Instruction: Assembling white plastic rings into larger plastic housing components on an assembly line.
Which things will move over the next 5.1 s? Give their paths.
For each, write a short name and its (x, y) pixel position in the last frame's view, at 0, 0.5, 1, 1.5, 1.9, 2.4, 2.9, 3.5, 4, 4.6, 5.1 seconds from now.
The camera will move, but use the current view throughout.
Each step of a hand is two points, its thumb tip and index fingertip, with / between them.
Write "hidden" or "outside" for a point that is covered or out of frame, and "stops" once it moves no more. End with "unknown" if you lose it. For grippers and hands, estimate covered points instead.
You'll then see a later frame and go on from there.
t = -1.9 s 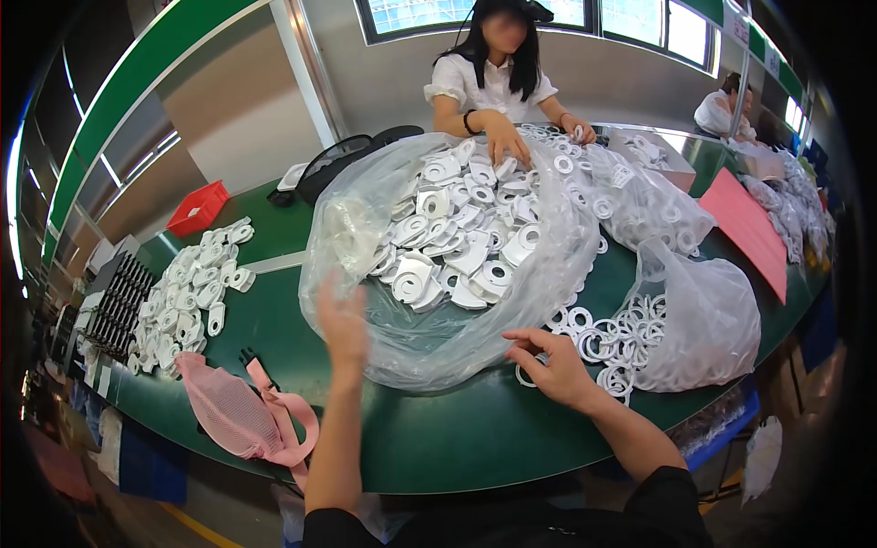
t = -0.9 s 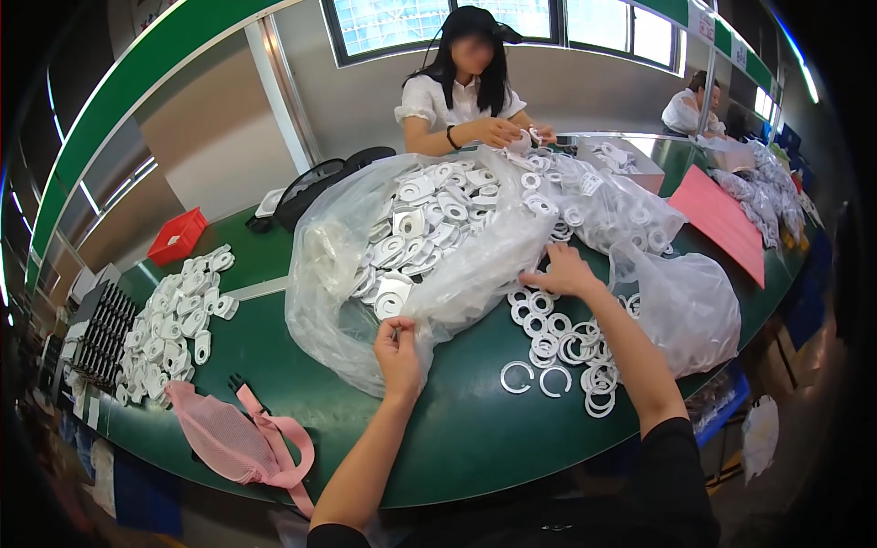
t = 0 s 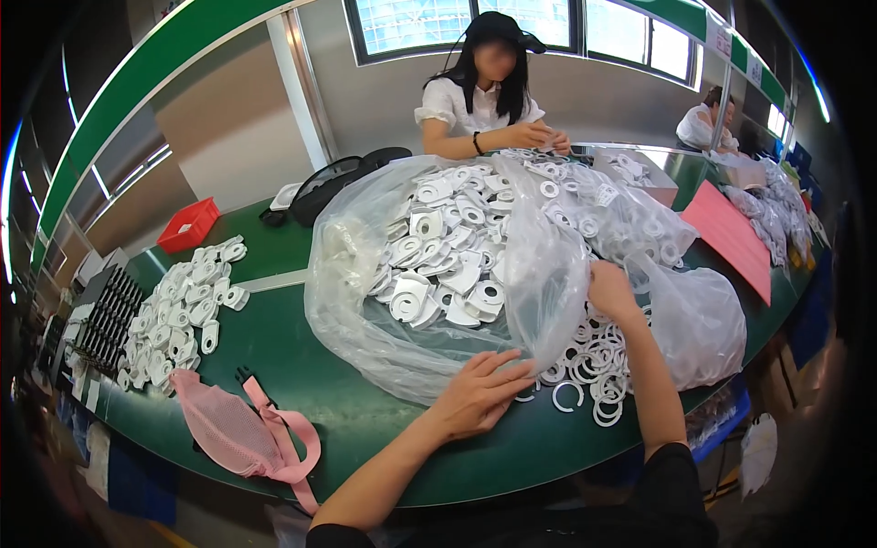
left hand: (510, 398)/(532, 378) (512, 400)/(527, 384) (508, 392)/(521, 355) (508, 392)/(520, 356) (509, 392)/(518, 356) (517, 400)/(524, 368) (521, 399)/(524, 370) (526, 405)/(529, 371) (524, 404)/(527, 369) (488, 361)/(481, 352) (469, 341)/(451, 336)
right hand: (572, 286)/(575, 268) (547, 252)/(561, 240) (562, 246)/(567, 216) (468, 265)/(499, 225) (504, 232)/(523, 212) (498, 273)/(515, 253) (460, 216)/(471, 207) (410, 227)/(413, 211) (551, 205)/(557, 206) (475, 328)/(470, 304) (532, 414)/(531, 393)

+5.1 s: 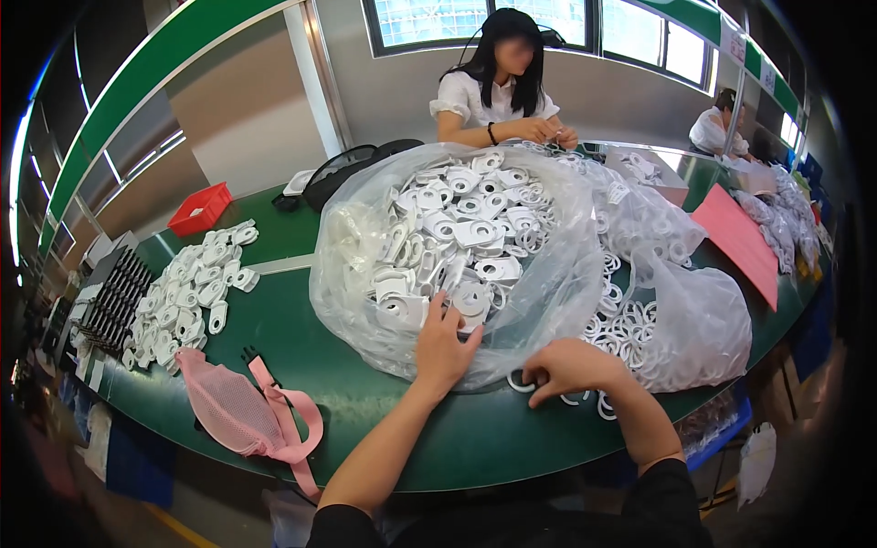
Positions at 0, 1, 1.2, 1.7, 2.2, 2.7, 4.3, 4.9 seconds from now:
white plastic housing: (470, 303) (461, 325) (462, 314) (467, 357) (502, 378) (471, 352) (502, 376) (502, 390)
wide white plastic ring: hidden (558, 352) (555, 355) (522, 330) (497, 363) (468, 338) (508, 364) (506, 381)
thin white split ring: (522, 378) (522, 378) (522, 378) (522, 378) (522, 372) (522, 366) (513, 362) (508, 378)
left hand: (476, 328)/(458, 322) (471, 335)/(476, 311) (470, 321)/(475, 298) (462, 343)/(493, 345) (497, 358)/(514, 356) (463, 338)/(474, 332) (510, 377)/(514, 356) (497, 367)/(492, 371)
right hand: (536, 403)/(535, 382) (563, 377)/(564, 353) (556, 381)/(562, 358) (534, 327)/(529, 313) (507, 357)/(509, 350) (524, 358)/(529, 349) (519, 346)/(510, 336) (509, 361)/(509, 360)

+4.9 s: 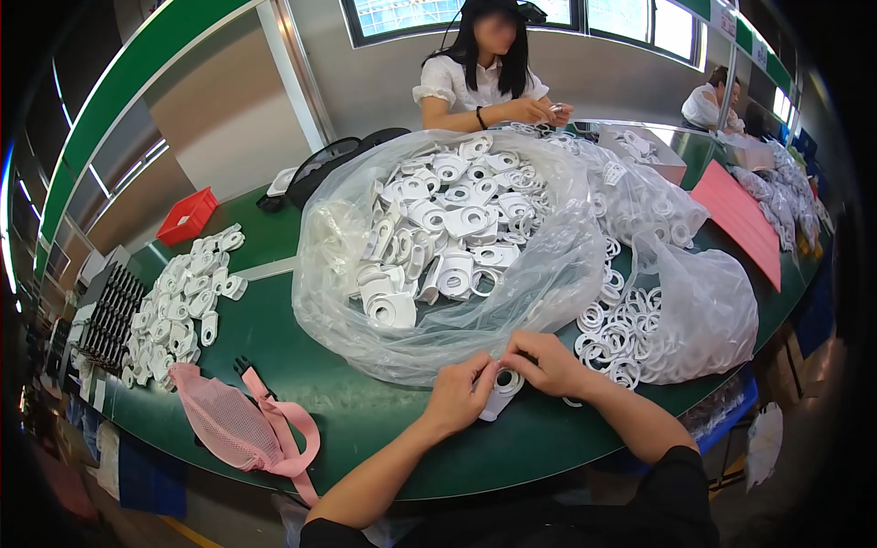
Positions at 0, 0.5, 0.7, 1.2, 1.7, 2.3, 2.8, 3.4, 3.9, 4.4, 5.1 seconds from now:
white plastic housing: (502, 389) (511, 361) (509, 378) (502, 381) (512, 361) (520, 363) (478, 354) hidden hidden hidden hidden
white plastic housing: (392, 312) (392, 312) (392, 312) (392, 312) (392, 312) (392, 312) (392, 312) (392, 312) (401, 311) (450, 344) (480, 365)
wide white plastic ring: (506, 379) (505, 360) (504, 377) (491, 376) (510, 350) (522, 349) (480, 341) hidden hidden hidden hidden
thin white split ring: (507, 379) (505, 360) (504, 377) (491, 376) (510, 350) (522, 349) (480, 341) hidden hidden hidden hidden
wide white plastic ring: (559, 376) (559, 376) (559, 376) (559, 376) (559, 376) (559, 376) (559, 376) (559, 376) (559, 376) (557, 375) (479, 349)
left hand: (496, 366)/(491, 370) (495, 360)/(504, 361) (491, 360)/(496, 374) (488, 357)/(485, 363) (508, 376)/(499, 348) (519, 371)/(510, 335) (462, 352)/(467, 324) (327, 280)/(312, 258) (392, 323)/(381, 315) (434, 324)/(450, 333) (465, 343)/(492, 347)
right hand: (508, 359)/(508, 358) (515, 338)/(511, 343) (508, 357)/(506, 357) (503, 365)/(502, 365) (506, 354)/(523, 359) (523, 336)/(536, 348) (522, 349)/(508, 345) (539, 345)/(534, 333) (538, 333)/(537, 324) (560, 387)/(552, 360) (573, 387)/(574, 374)

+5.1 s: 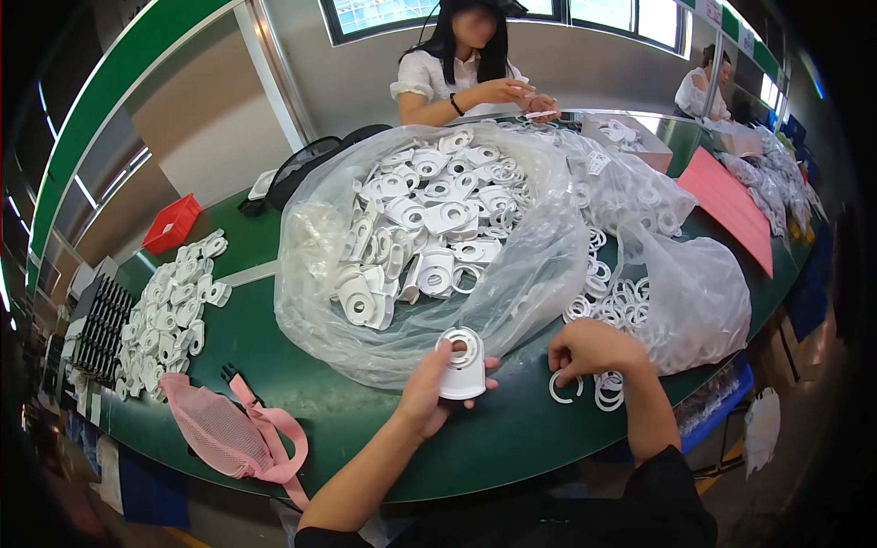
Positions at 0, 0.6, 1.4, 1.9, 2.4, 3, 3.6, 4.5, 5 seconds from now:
white plastic housing: (462, 364) (478, 366) (465, 351) (470, 361) (488, 383) (487, 393) (485, 374) stops
wide white plastic ring: (460, 348) (475, 351) (463, 336) (471, 346) (496, 373) (493, 383) (484, 372) (486, 361) (487, 361)
thin white split ring: (566, 386) (498, 328) (466, 340) (479, 343) (496, 373) (494, 383) (485, 372) (486, 360) (487, 360)
left hand: (446, 342)/(474, 345) (484, 378)/(486, 345) (462, 353)/(468, 332) (475, 364)/(477, 337) (487, 373)/(484, 367) (482, 372)/(475, 377) (472, 364)/(477, 371) (498, 384)/(483, 349) (498, 388)/(485, 352)
right hand: (559, 382)/(561, 369) (503, 354)/(504, 344) (498, 382)/(473, 358) (507, 345)/(493, 328) (498, 360)/(491, 357) (492, 363)/(492, 360) (496, 358)/(489, 353) (488, 355)/(497, 353) (484, 370)/(503, 358)

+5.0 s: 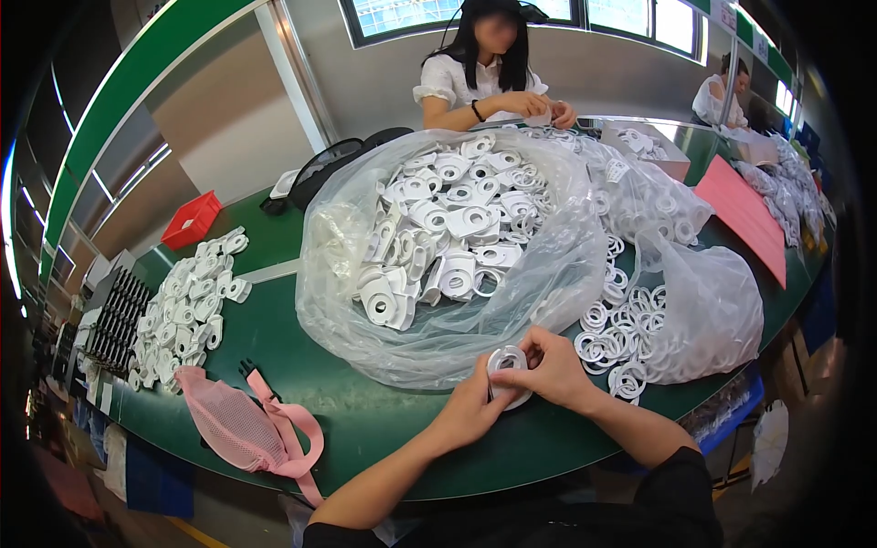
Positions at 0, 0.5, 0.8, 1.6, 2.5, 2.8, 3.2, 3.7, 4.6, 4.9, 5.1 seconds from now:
white plastic housing: (510, 377) (506, 376) (497, 379) (491, 361) (466, 371) (488, 406) (494, 381) (491, 380) (491, 373) (498, 385) (500, 388)
wide white plastic ring: (507, 363) (504, 362) (503, 370) (498, 363) (486, 361) stops
thin white split ring: (507, 363) (504, 362) (503, 371) (500, 365) (503, 412) stops
wide white plastic ring: hidden hidden hidden (595, 317) (595, 317) (595, 317) (604, 312) (490, 367) (494, 359) (505, 372) (508, 376)
thin white split ring: hidden hidden hidden hidden hidden hidden hidden hidden (534, 354) (512, 374) (512, 375)
left hand: (517, 391)/(505, 355) (510, 392)/(508, 353) (503, 396)/(507, 362) (483, 356)/(492, 360) (439, 339)/(491, 348) (443, 372)/(524, 386) (463, 351)/(513, 353) (491, 370)/(505, 359) (493, 390)/(497, 352) (499, 397)/(508, 360) (504, 401)/(513, 365)
right hand: (503, 373)/(523, 362) (518, 350)/(516, 349) (517, 360)/(513, 359) (521, 355)/(515, 343) (520, 395)/(515, 387) (606, 266)/(601, 262) (602, 325)/(614, 302) (528, 374)/(527, 346) (541, 345)/(522, 333) (520, 370)/(502, 359) (518, 372)/(498, 365)

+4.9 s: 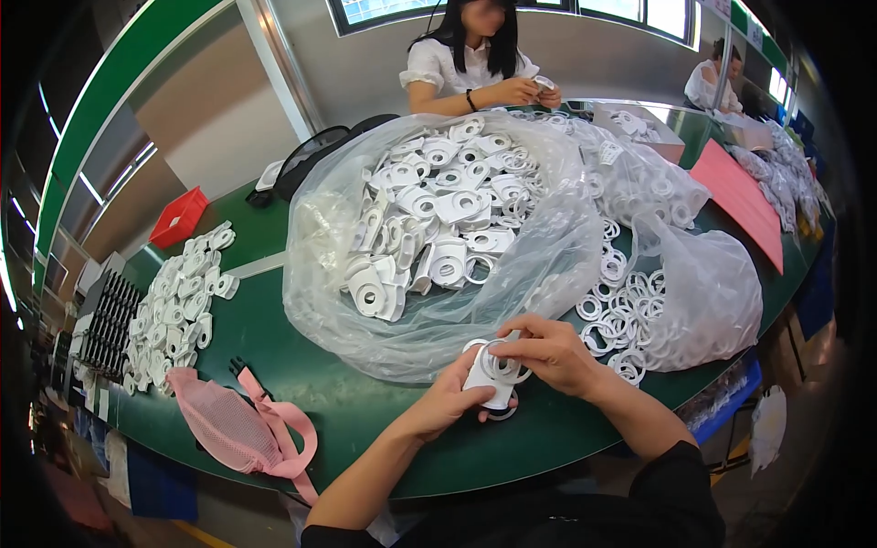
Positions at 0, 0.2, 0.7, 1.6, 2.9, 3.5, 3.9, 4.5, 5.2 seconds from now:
white plastic housing: (493, 375) (496, 379) (499, 386) (496, 394) (503, 378) (502, 362) stops
wide white plastic ring: (500, 362) (504, 365) (506, 373) (503, 381) (494, 378) (498, 350) (492, 342) (495, 340) (503, 343)
thin white split ring: (508, 364) (508, 365) (507, 373) (504, 381) (494, 379) (498, 350) (492, 342) (495, 340) (503, 343)
left hand: (496, 389)/(503, 349) (501, 392)/(509, 355) (504, 385)/(512, 359) (491, 372)/(488, 375) (483, 362)/(479, 371) (503, 377)/(488, 333) (494, 372)/(476, 321) (492, 376)/(478, 329) (492, 376)/(484, 336)
right hand: (516, 360)/(497, 349) (514, 361)/(493, 356) (506, 361)/(492, 352) (504, 361)/(504, 356) (501, 362)/(496, 357) (503, 343)/(516, 346) (504, 347)/(506, 341) (507, 354)/(512, 344) (508, 357)/(517, 347)

